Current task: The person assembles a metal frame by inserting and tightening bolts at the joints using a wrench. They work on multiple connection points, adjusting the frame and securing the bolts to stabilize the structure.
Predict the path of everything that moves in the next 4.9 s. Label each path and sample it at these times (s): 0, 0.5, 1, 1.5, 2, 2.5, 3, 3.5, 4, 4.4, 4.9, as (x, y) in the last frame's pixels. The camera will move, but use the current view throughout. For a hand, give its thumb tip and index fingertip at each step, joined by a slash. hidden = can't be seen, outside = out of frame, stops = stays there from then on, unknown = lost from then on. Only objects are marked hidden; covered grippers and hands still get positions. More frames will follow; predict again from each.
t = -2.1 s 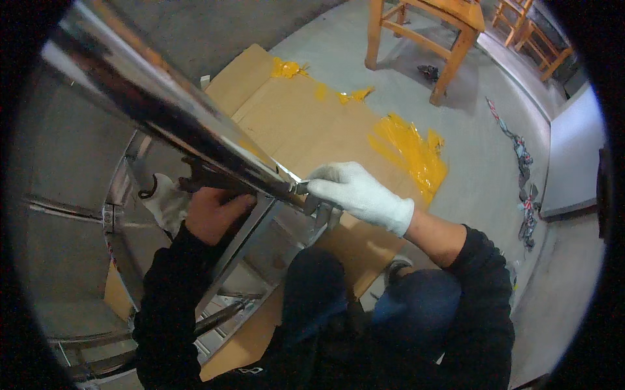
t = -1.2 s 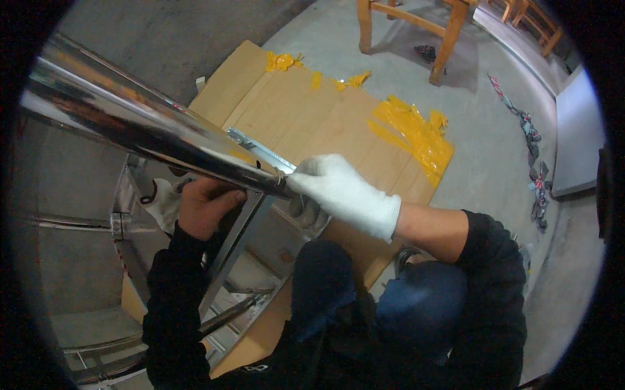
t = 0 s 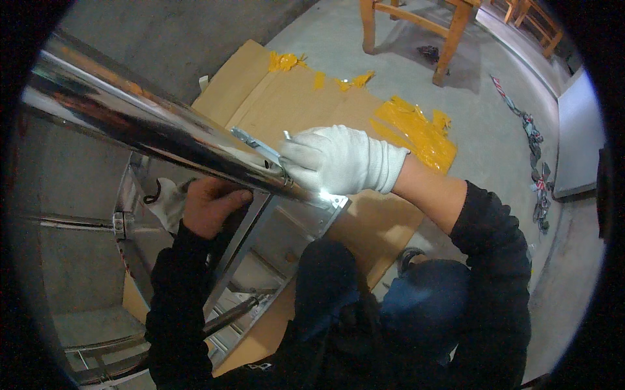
small hex key: (286, 144) (299, 168) (305, 186) (304, 187) (298, 178) (292, 172) (301, 171) (305, 184) (305, 187) (299, 185) (284, 168)
right hand: (301, 176)/(290, 160) (306, 177)/(307, 177) (303, 178)/(300, 193) (302, 181)/(298, 196) (302, 181)/(295, 196) (305, 183)/(307, 177) (311, 182)/(307, 176) (299, 183)/(299, 195) (297, 176)/(294, 192) (295, 175)/(293, 193) (302, 178)/(297, 164)

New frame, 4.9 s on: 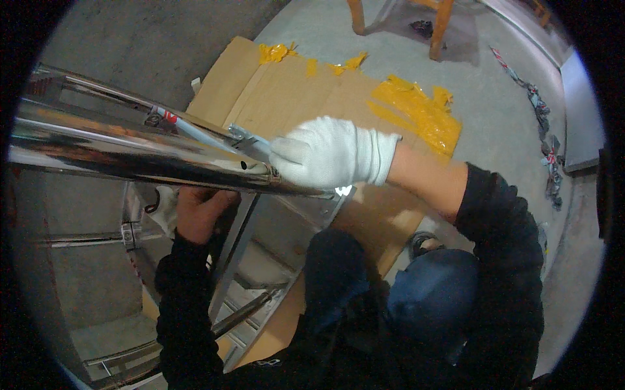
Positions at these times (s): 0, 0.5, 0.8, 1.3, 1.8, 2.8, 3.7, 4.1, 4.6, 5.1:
dark open-end wrench: hidden hidden (217, 129) (239, 136) (235, 136) (228, 135) (216, 132) (211, 130) (228, 136) (223, 136)
small hex key: (272, 164) (290, 156) (280, 163) (276, 159) (280, 168) (289, 167) stops
left hand: (229, 191)/(233, 185) (223, 185)/(229, 179) (218, 183)/(225, 182) (237, 188)/(239, 189) (237, 188)/(239, 187) (238, 194)/(237, 189) (217, 181)/(216, 179) (236, 191)/(236, 191) stops

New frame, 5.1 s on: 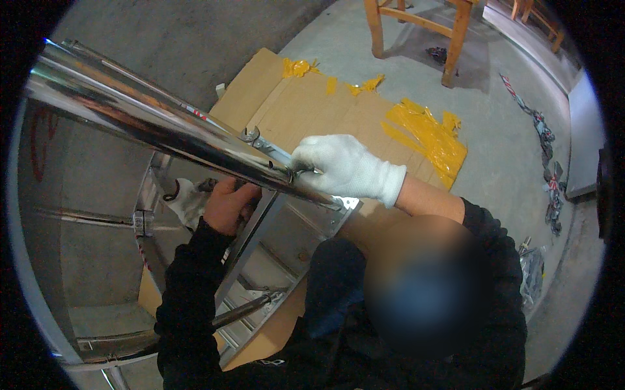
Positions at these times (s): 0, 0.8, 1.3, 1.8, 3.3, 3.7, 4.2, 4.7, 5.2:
dark open-end wrench: (249, 139) (242, 137) (242, 140) (243, 140) (249, 171) (244, 175) (249, 168) hidden hidden
left hand: (255, 187)/(254, 190) (252, 189)/(252, 189) (248, 188)/(248, 190) (249, 188)/(252, 188) (266, 176)/(264, 185) (261, 182)/(261, 186) (263, 172)/(266, 181) (262, 165)/(266, 172) (239, 167)/(243, 171)

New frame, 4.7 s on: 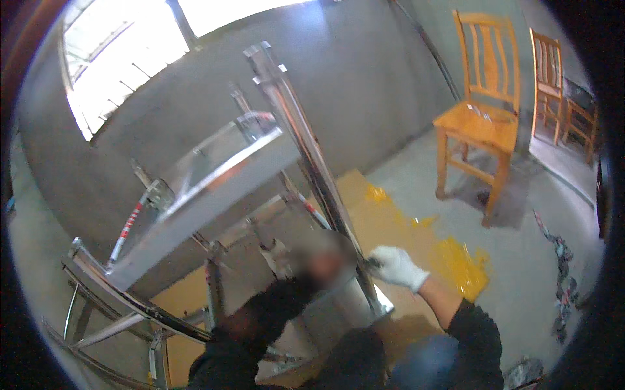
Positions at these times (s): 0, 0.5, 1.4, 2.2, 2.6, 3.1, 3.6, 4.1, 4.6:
left hand: (340, 255)/(339, 261) (324, 250)/(324, 254) (319, 255)/(319, 255) (287, 259)/(283, 252) (336, 264)/(336, 251) (344, 261)/(344, 256) (343, 262)/(342, 257) stops

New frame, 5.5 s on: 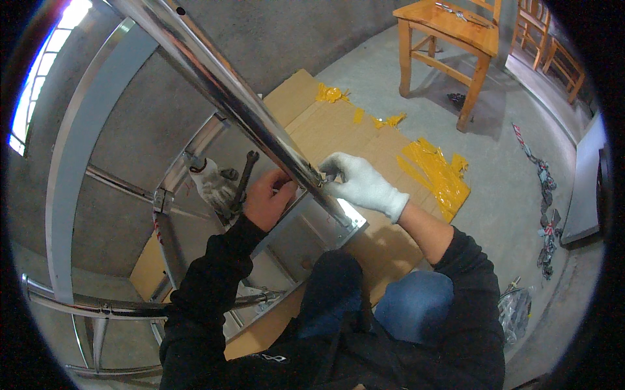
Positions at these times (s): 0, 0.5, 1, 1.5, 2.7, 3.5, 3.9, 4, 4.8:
small hex key: (332, 176) (335, 178) (354, 173) (355, 172) hidden hidden hidden hidden hidden
long silver bolt: (323, 180) (325, 181) (333, 180) (333, 179) (332, 181) (297, 215) (247, 189) hidden hidden
left hand: (294, 183)/(293, 181) (294, 183)/(292, 181) (282, 190)/(278, 180) (290, 207)/(285, 194) (323, 217)/(330, 208) (295, 219)/(302, 213) (243, 190)/(241, 183) (234, 192)/(229, 179) (342, 235)/(344, 227)
right hand: (327, 183)/(328, 174) (331, 183)/(332, 173) (341, 185)/(342, 178) (340, 183)/(342, 175) (347, 188)/(347, 184) (347, 217)/(340, 200) (382, 173)/(374, 170) (380, 174)/(372, 172) (417, 119)/(422, 124)

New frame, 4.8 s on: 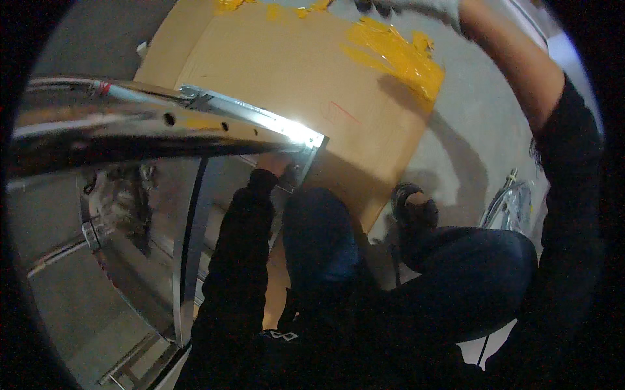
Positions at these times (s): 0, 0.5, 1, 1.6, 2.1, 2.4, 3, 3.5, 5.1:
left hand: (290, 162)/(289, 152) (299, 162)/(287, 145) (292, 160)/(274, 150) (296, 160)/(282, 150) (301, 188)/(287, 181) (304, 183)/(287, 175) (307, 181)/(283, 170) (307, 174)/(278, 159) (312, 179)/(276, 158)
right hand: outside (363, 0)/(368, 0) (324, 95)/(331, 97) (316, 152)/(320, 154) (315, 157)/(312, 156) (313, 155)/(313, 156) (312, 156)/(312, 156) (315, 157)/(318, 155) (316, 143)/(311, 138)

